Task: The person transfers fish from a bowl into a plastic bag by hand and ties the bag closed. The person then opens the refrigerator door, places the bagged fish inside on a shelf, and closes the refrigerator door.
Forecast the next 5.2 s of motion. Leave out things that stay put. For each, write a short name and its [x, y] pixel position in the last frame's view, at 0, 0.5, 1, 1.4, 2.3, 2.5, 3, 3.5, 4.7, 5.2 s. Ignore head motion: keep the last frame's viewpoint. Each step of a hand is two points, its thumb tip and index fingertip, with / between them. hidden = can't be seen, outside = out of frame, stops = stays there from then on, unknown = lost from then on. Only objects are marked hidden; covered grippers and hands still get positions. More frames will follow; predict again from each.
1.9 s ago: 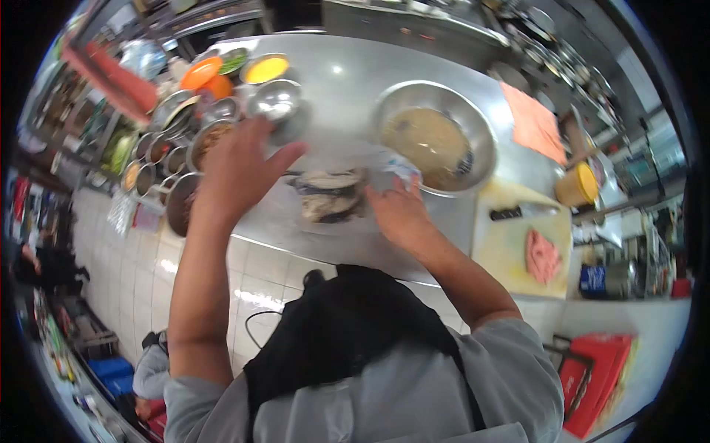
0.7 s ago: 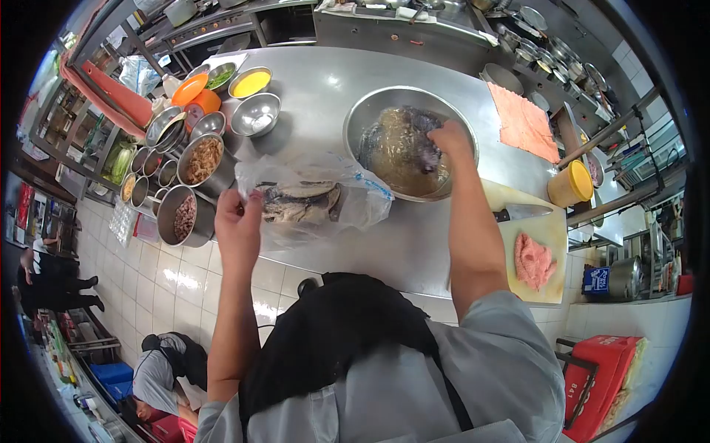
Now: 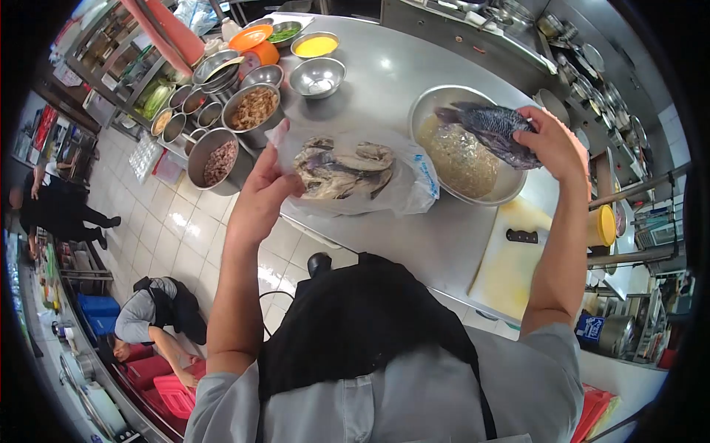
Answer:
clear plastic bag of fish: [349, 172] [341, 182] [348, 170] [354, 168] [355, 171] [353, 170] [337, 168] [328, 156] [340, 169] [357, 171]
dark whole fish: [494, 132] [336, 147] hidden hidden hidden hidden hidden hidden hidden hidden
dark whole fish: hidden hidden hidden [454, 156] [492, 133] [462, 110] [350, 137] hidden hidden hidden
left hand: [295, 180]/[289, 129] [285, 178]/[289, 117] [277, 179]/[278, 129] [285, 175]/[279, 127] [294, 171]/[290, 126] [294, 155]/[291, 112] [284, 132]/[293, 103] [239, 139]/[254, 113] [344, 81]/[343, 93] [361, 179]/[340, 121]
right hand: [516, 136]/[513, 118] [348, 138]/[343, 121] [446, 138]/[446, 133] [453, 140]/[458, 144] [500, 111]/[497, 106] [470, 85]/[463, 73] [321, 109]/[317, 100] [400, 137]/[405, 118] [337, 121]/[325, 123] [330, 107]/[351, 110]

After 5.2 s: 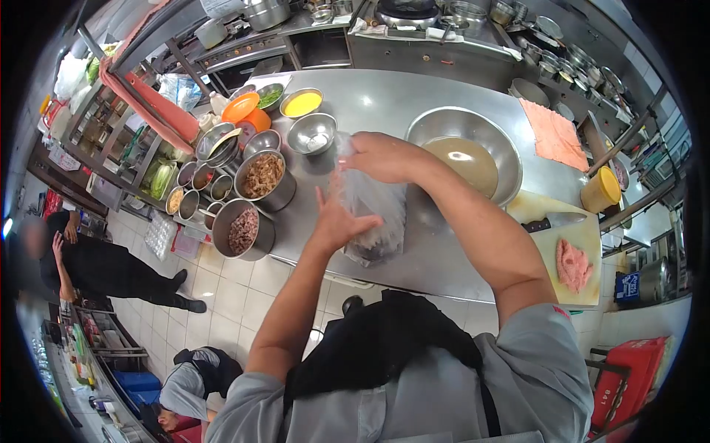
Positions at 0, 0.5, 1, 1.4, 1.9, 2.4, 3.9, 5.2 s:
clear plastic bag of fish: [373, 213] [374, 219] [380, 203] [378, 219] [368, 223] [366, 219] [376, 210] [380, 234]
left hand: [377, 219]/[346, 171] [349, 190]/[358, 182] [374, 189]/[387, 201] [369, 233]/[381, 224] [303, 176]/[307, 177] [309, 173]/[312, 181] [401, 228]/[395, 223] [371, 213]/[369, 206]
right hand: [339, 165]/[355, 162] [346, 168]/[352, 173] [374, 229]/[377, 217] [377, 222]/[377, 225] [385, 205]/[394, 203] [395, 209]/[405, 212] [411, 198]/[415, 197] [375, 202]/[375, 208]

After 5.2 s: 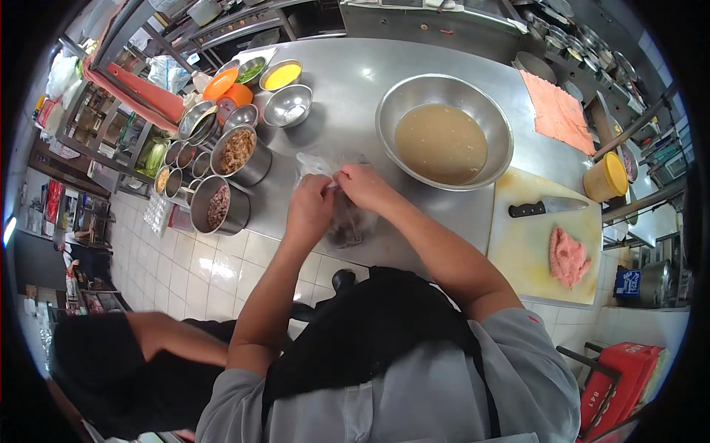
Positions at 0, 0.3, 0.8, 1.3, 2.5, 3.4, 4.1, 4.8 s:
clear plastic bag of fish: [342, 210] [340, 211] [336, 209] [337, 208] [333, 243] outside [493, 437] [546, 423]
left hand: [331, 189]/[330, 181] [325, 191]/[330, 183] [317, 183]/[316, 173] [315, 197]/[314, 191] [301, 226]/[313, 230] [449, 349]/[449, 344] [589, 378]/[589, 373] [623, 312]/[620, 308]
right hand: [338, 176]/[340, 182] [337, 180]/[336, 180] [333, 180]/[332, 186] [340, 186]/[341, 188] [365, 230]/[368, 226] outside [507, 418]/[504, 415] [541, 431]/[538, 431]

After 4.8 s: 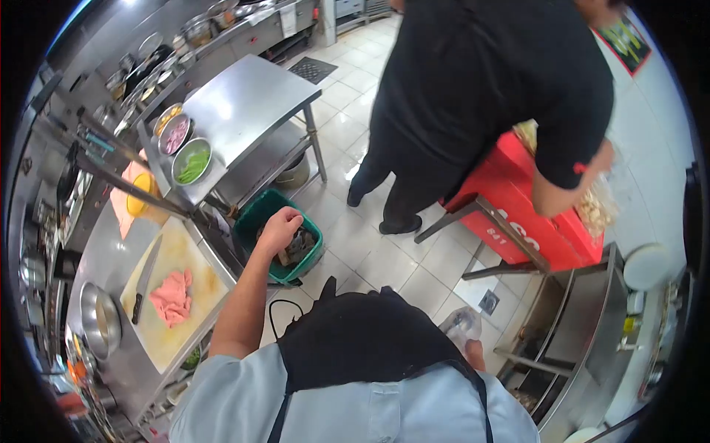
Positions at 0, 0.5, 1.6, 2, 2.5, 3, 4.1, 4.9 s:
clear plastic bag of fish: [460, 328] [445, 293] [427, 279] [363, 204] [361, 117] [395, 117] [393, 60] hidden
left hand: [299, 219]/[297, 219] [273, 229]/[272, 229] [245, 149]/[234, 143] [252, 144]/[236, 134] [249, 142]/[234, 135] [239, 136]/[228, 135] [280, 29]/[273, 33] outside
right hand: [463, 340]/[463, 340] [437, 289]/[435, 288] [434, 278]/[434, 277] [373, 194]/[375, 197] [370, 103]/[371, 104] [394, 109]/[397, 110] [388, 58]/[390, 61] [385, 19]/[386, 22]

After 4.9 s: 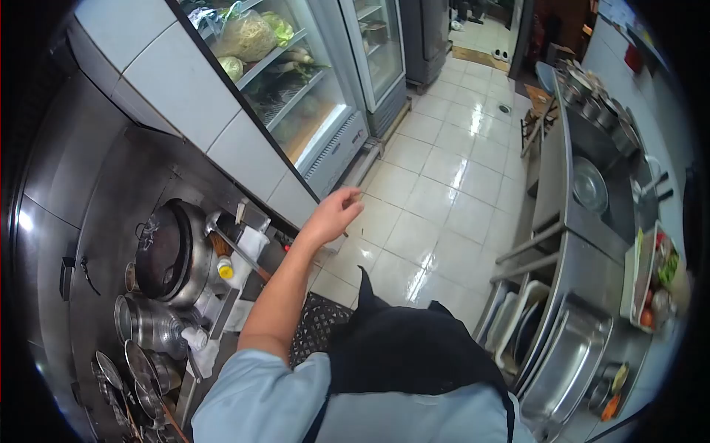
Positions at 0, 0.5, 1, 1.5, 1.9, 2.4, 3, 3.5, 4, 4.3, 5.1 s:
clear plastic bag of fish: hidden hidden hidden [510, 191] [508, 200] [496, 182] [454, 170] [414, 160] [302, 124] [301, 134] [302, 131]
glass refrigerator door: [272, 78] [272, 78] [256, 18] [251, 30] [260, 31] [317, 23] [388, 16] [398, 56] stops
left hand: [361, 207]/[357, 193] [257, 49]/[249, 48] [195, 45]/[180, 58] [184, 57]/[169, 71] [190, 50]/[175, 65] [307, 12]/[285, 4] outside [389, 76]/[386, 62] [306, 139]/[307, 149] [307, 139]/[311, 148] [291, 138]/[304, 144]
right hand: [458, 302]/[460, 304] [448, 195]/[451, 197] [483, 175]/[485, 177] [506, 185]/[508, 186] [506, 197]/[507, 198] [504, 187]/[504, 186] [488, 187]/[489, 185] [403, 138]/[403, 138] [301, 107]/[302, 107] [295, 115]/[294, 114] [303, 115]/[303, 110]

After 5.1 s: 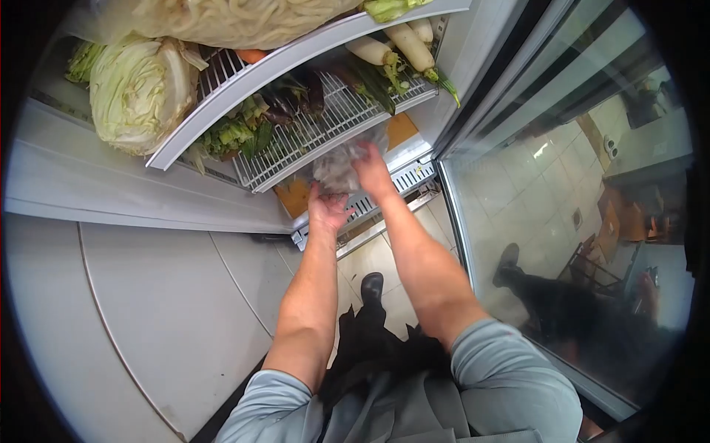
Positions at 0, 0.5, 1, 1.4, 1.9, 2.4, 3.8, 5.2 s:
glass refrigerator door: [560, 210] [560, 210] [570, 161] [418, 105] [266, 40] [266, 40] hidden hidden
left hand: [313, 182]/[332, 188] [347, 225]/[350, 230] [332, 364]/[328, 356] [292, 395]/[293, 392] [321, 436]/[319, 431] outside outside outside
right hand: [352, 162]/[358, 143] [415, 305]/[423, 299] [441, 334]/[442, 319] [393, 349]/[393, 329] [395, 335]/[394, 322] [362, 304]/[360, 294] outside outside

